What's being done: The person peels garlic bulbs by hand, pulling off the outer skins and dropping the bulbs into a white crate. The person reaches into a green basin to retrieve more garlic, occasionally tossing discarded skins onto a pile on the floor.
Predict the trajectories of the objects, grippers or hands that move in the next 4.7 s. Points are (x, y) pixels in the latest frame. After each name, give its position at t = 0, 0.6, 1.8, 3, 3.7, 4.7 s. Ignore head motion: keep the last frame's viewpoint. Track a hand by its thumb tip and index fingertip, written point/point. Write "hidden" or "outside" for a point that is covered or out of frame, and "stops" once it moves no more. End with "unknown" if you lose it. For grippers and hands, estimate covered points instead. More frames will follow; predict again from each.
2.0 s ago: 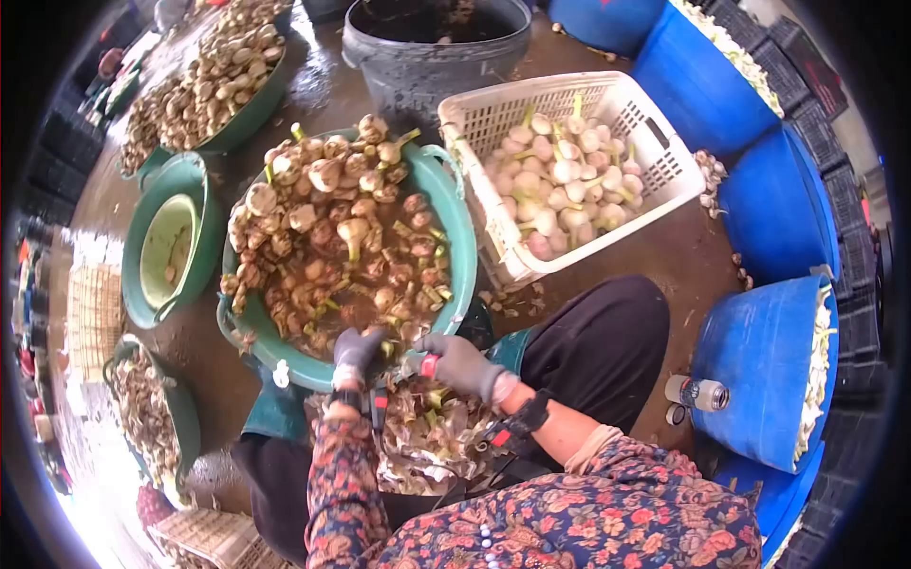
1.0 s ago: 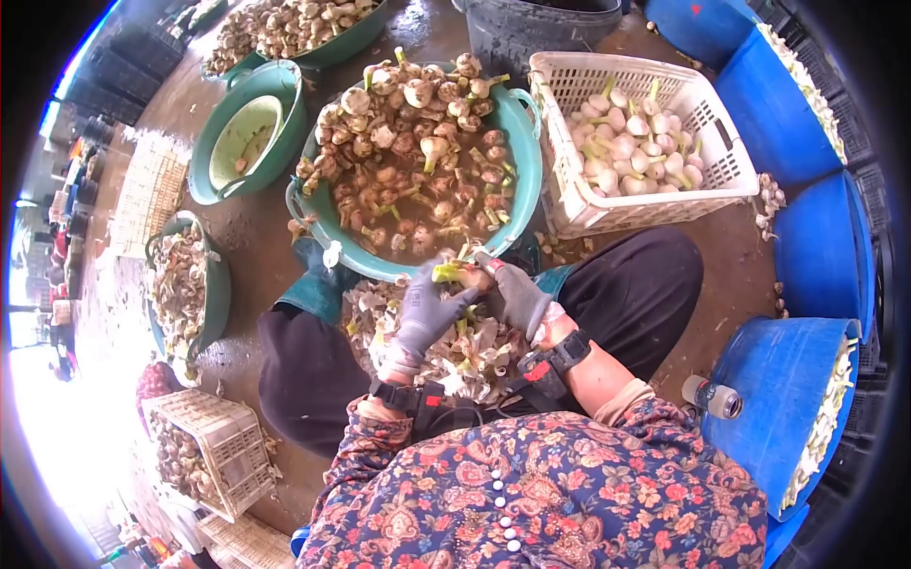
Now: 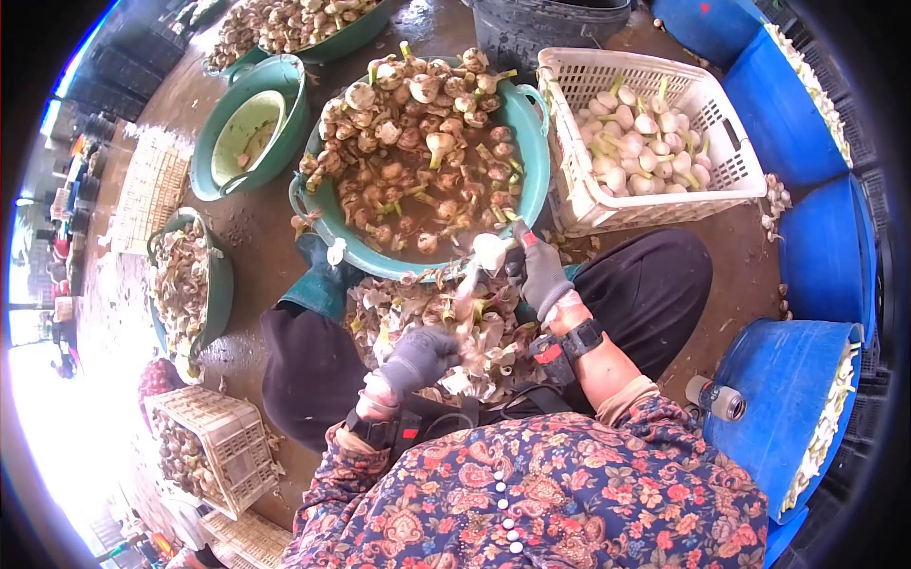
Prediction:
small red-handled knife: (521, 232) (603, 99) (497, 255) hidden (509, 251) (482, 247)
garlic bulb: (490, 252) (550, 22) hidden hidden hidden hidden
left hand: (461, 361)/(456, 349) (446, 256)/(437, 234) (465, 277)/(469, 263) (446, 316)/(454, 314) (468, 266)/(459, 286) (467, 269)/(450, 236)
right hand: (519, 224)/(515, 244) (575, 95)/(542, 110) (489, 246)/(479, 268) (496, 249)/(485, 256) (497, 245)/(490, 252) (472, 245)/(459, 250)

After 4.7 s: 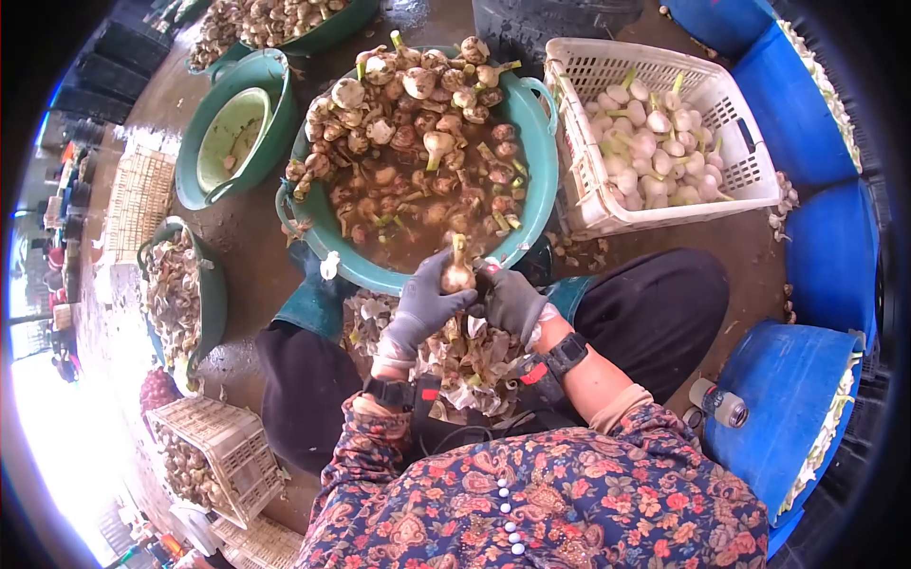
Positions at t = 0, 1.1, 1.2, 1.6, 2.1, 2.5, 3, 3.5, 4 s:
small red-handled knife: (487, 266) (512, 284) (509, 282) (503, 289) (500, 317) (502, 275) (509, 276) (497, 309) (520, 279)
garlic bulb: (458, 276) (491, 300) (495, 305) (489, 318) (472, 314) (485, 300) (481, 287) (473, 296) (484, 280)
left hand: (472, 290)/(452, 253) (491, 319)/(463, 282) (478, 311)/(453, 275) (474, 321)/(473, 310) (441, 313)/(455, 303) (422, 324)/(434, 312) (468, 309)/(451, 315) (459, 306)/(460, 315) (450, 326)/(434, 320)
right hand: (476, 265)/(462, 269) (508, 271)/(476, 286) (503, 272)/(481, 288) (487, 286)/(471, 315) (482, 313)/(456, 293) (496, 278)/(491, 286) (499, 265)/(499, 276) (484, 293)/(499, 284) (511, 267)/(492, 275)

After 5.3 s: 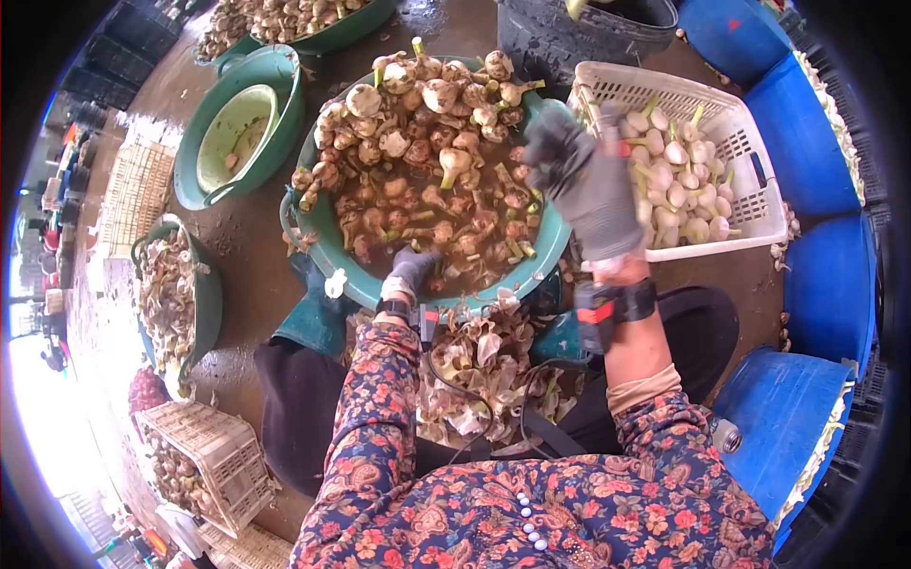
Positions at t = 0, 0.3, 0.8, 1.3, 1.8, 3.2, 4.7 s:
small red-handled knife: (615, 139) (478, 277) (524, 315) (501, 325) (518, 340) (516, 339) (533, 333)
garlic bulb: hidden (460, 277) (489, 320) (480, 337) (493, 343) (505, 363) (496, 335)
left hand: (439, 253)/(422, 250) (477, 282)/(464, 262) (507, 335)/(489, 306) (489, 341)/(483, 334) (452, 327)/(443, 308) (493, 368)/(491, 348) (440, 345)/(421, 326)
right hand: (596, 122)/(546, 132) (470, 264)/(483, 269) (511, 308)/(490, 314) (487, 334)/(493, 317) (501, 342)/(487, 338) (506, 331)/(500, 364) (522, 332)/(495, 318)

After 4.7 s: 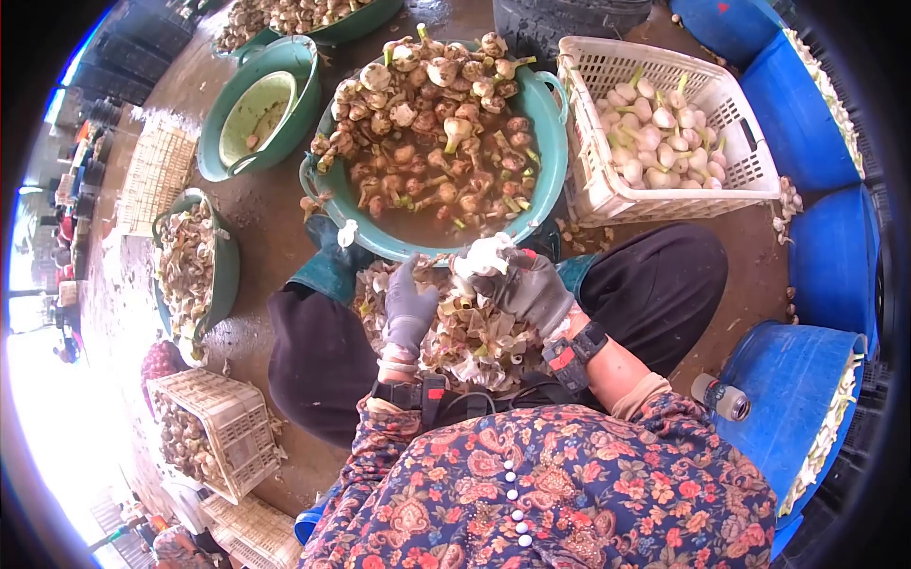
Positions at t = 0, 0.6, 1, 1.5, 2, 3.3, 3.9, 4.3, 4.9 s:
small red-handled knife: (521, 255) (494, 263) (515, 253) (516, 238) (568, 115) (513, 258) (508, 284) (486, 307) (519, 261)
garlic bulb: (487, 256) (484, 283) (491, 274) (502, 250) outside hidden hidden hidden hidden
garlic bulb: hidden hidden hidden hidden (465, 220) (495, 268) (478, 272) (469, 278) (489, 256)
left hand: (439, 277)/(423, 263) (467, 282)/(466, 267) (450, 272)/(447, 271) (457, 232)/(454, 209) (474, 229)/(461, 210) (483, 274)/(465, 234) (458, 271)/(474, 273) (461, 272)/(464, 277) (470, 289)/(461, 277)
right hand: (510, 252)/(486, 242) (487, 252)/(467, 264) (495, 252)/(469, 272) (504, 233)/(495, 243) (552, 107)/(531, 127) (506, 252)/(494, 272) (492, 283)/(479, 256) (485, 298)/(476, 276) (507, 255)/(509, 252)

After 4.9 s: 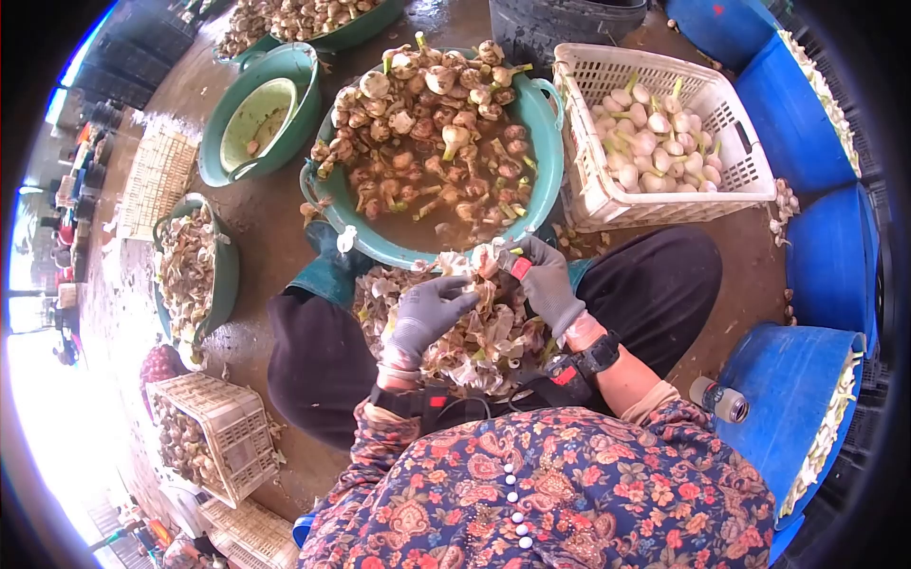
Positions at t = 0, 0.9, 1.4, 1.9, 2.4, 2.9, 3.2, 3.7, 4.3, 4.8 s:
small red-handled knife: (515, 265) (501, 284) (521, 249) (522, 184) (506, 241) (510, 250) (505, 274) (518, 242) (507, 245) (530, 120)
garlic bulb: hidden hidden hidden (475, 212) (477, 243) (500, 270) (487, 269) (492, 249) (485, 253) hidden
left hand: (467, 292)/(459, 281) (469, 277)/(465, 287) (455, 252)/(443, 246) (484, 221)/(473, 206) (493, 259)/(480, 231) (489, 273)/(480, 250) (460, 262)/(471, 264) (472, 304)/(475, 303) (446, 257)/(429, 231) (460, 213)/(454, 205)
right hand: (503, 258)/(505, 256) (489, 272)/(496, 268) (513, 239)/(503, 247) (514, 175)/(514, 195) (494, 233)/(498, 249) (503, 240)/(481, 260) (489, 269)/(475, 254) (504, 234)/(500, 230) (505, 237)/(492, 249) (516, 115)/(505, 132)

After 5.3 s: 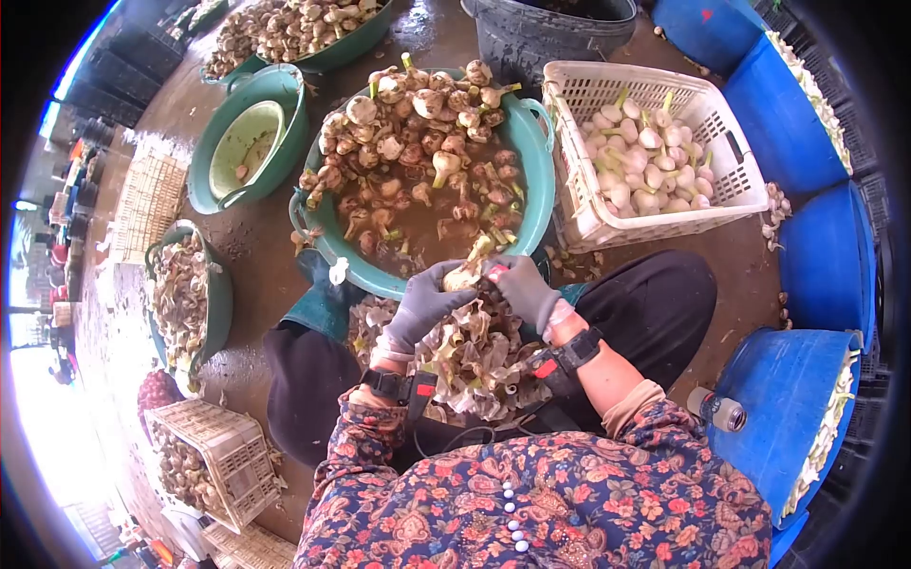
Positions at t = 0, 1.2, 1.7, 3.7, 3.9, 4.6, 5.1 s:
small red-handled knife: (495, 270) (488, 329) (525, 253) (509, 241) (500, 262) (514, 260) (502, 282)
garlic bulb: (461, 277) (456, 300) (491, 271) hidden hidden hidden hidden
garlic bulb: hidden hidden hidden (494, 252) (494, 262) (444, 143) hidden
garlic bulb: hidden hidden hidden hidden hidden (483, 253) (470, 291)
left hand: (473, 292)/(462, 265) (441, 308)/(455, 304) (470, 371)/(472, 361) (476, 267)/(480, 263) (509, 284)/(508, 282) (494, 268)/(490, 262) (488, 309)/(474, 285)
right hand: (484, 261)/(483, 276) (489, 317)/(463, 295) (518, 245)/(512, 263) (501, 238)/(503, 242) (498, 259)/(506, 261) (503, 253)/(509, 269) (489, 275)/(482, 285)

